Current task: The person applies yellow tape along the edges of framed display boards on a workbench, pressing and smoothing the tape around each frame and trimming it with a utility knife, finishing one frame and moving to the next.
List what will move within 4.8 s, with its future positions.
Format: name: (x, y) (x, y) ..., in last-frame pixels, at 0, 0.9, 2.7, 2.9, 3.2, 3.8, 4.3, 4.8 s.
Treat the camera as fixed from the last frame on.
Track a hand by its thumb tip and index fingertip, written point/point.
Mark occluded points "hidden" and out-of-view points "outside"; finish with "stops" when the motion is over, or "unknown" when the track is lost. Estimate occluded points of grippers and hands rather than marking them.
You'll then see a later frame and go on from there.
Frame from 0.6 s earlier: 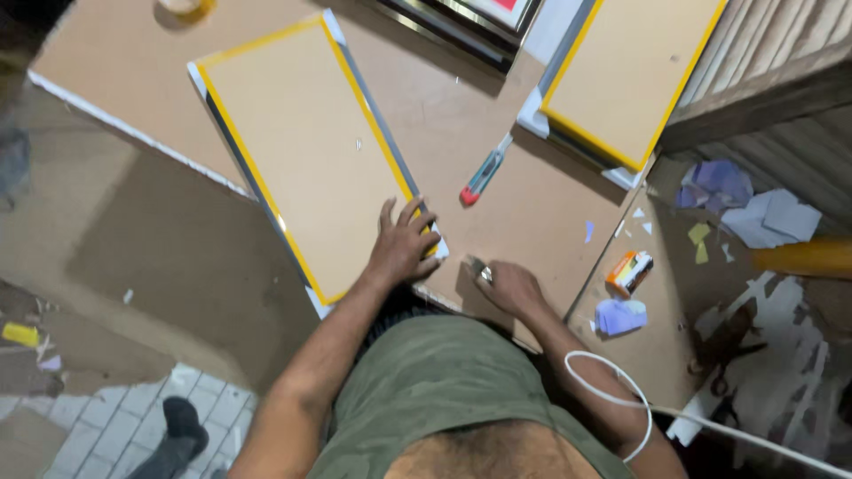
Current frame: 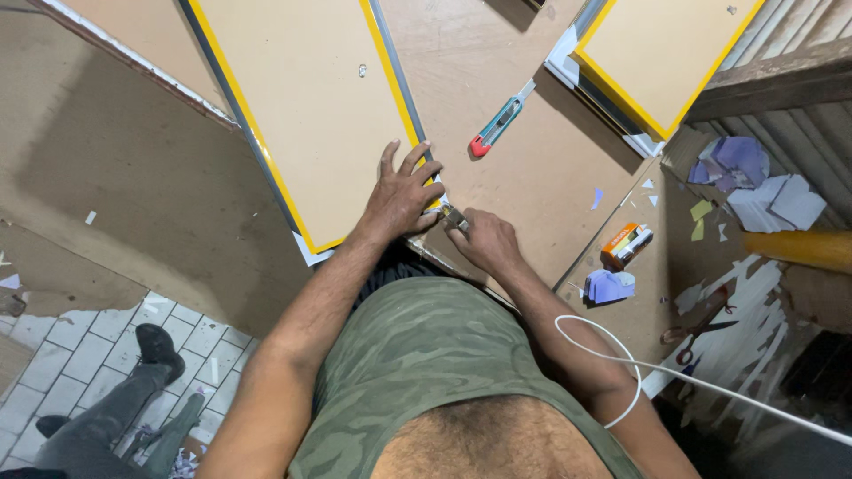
sword display frame with yellow-taped back and white corners: (314, 104) (343, 65) outside outside outside stops
yellow tape roll: outside outside outside outside outside outside outside (155, 45)
metal staple gun with yellow handle: (455, 218) (501, 221) stops
left hand: (435, 215)/(436, 197) (302, 168)/(330, 146) unknown
right hand: (447, 228)/(468, 229) (443, 204)/(449, 168) (706, 49)/(679, 48) (696, 46)/(659, 58) (550, 122)/(548, 153) (454, 110)/(474, 115) outside outside

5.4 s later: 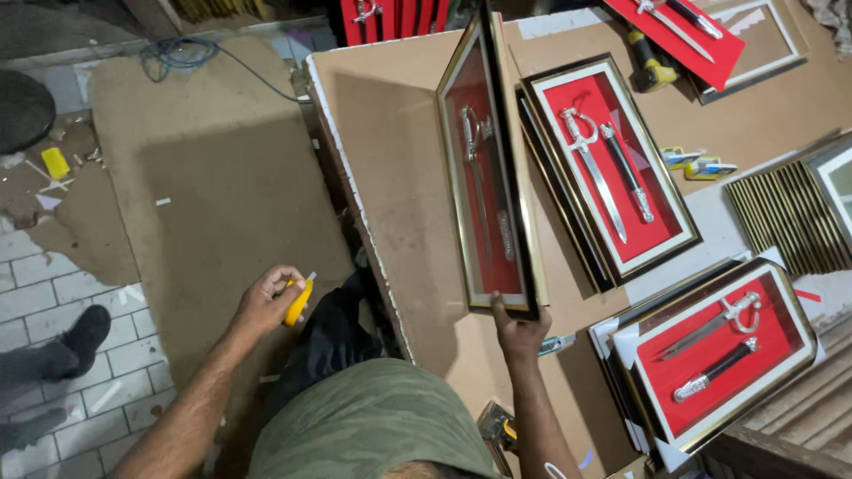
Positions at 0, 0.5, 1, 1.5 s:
black and gold sword display frame: (493, 166) (402, 209) (398, 221) (398, 221)
yellow tape roll: (297, 301) (294, 350) (371, 330) (388, 353)
left hand: (309, 277)/(309, 273) (305, 341)/(302, 331) (378, 341)/(372, 319) (406, 360)/(400, 330)
right hand: (494, 291)/(510, 284) (428, 306)/(419, 276) (403, 340)/(406, 310) (455, 330)/(457, 328)

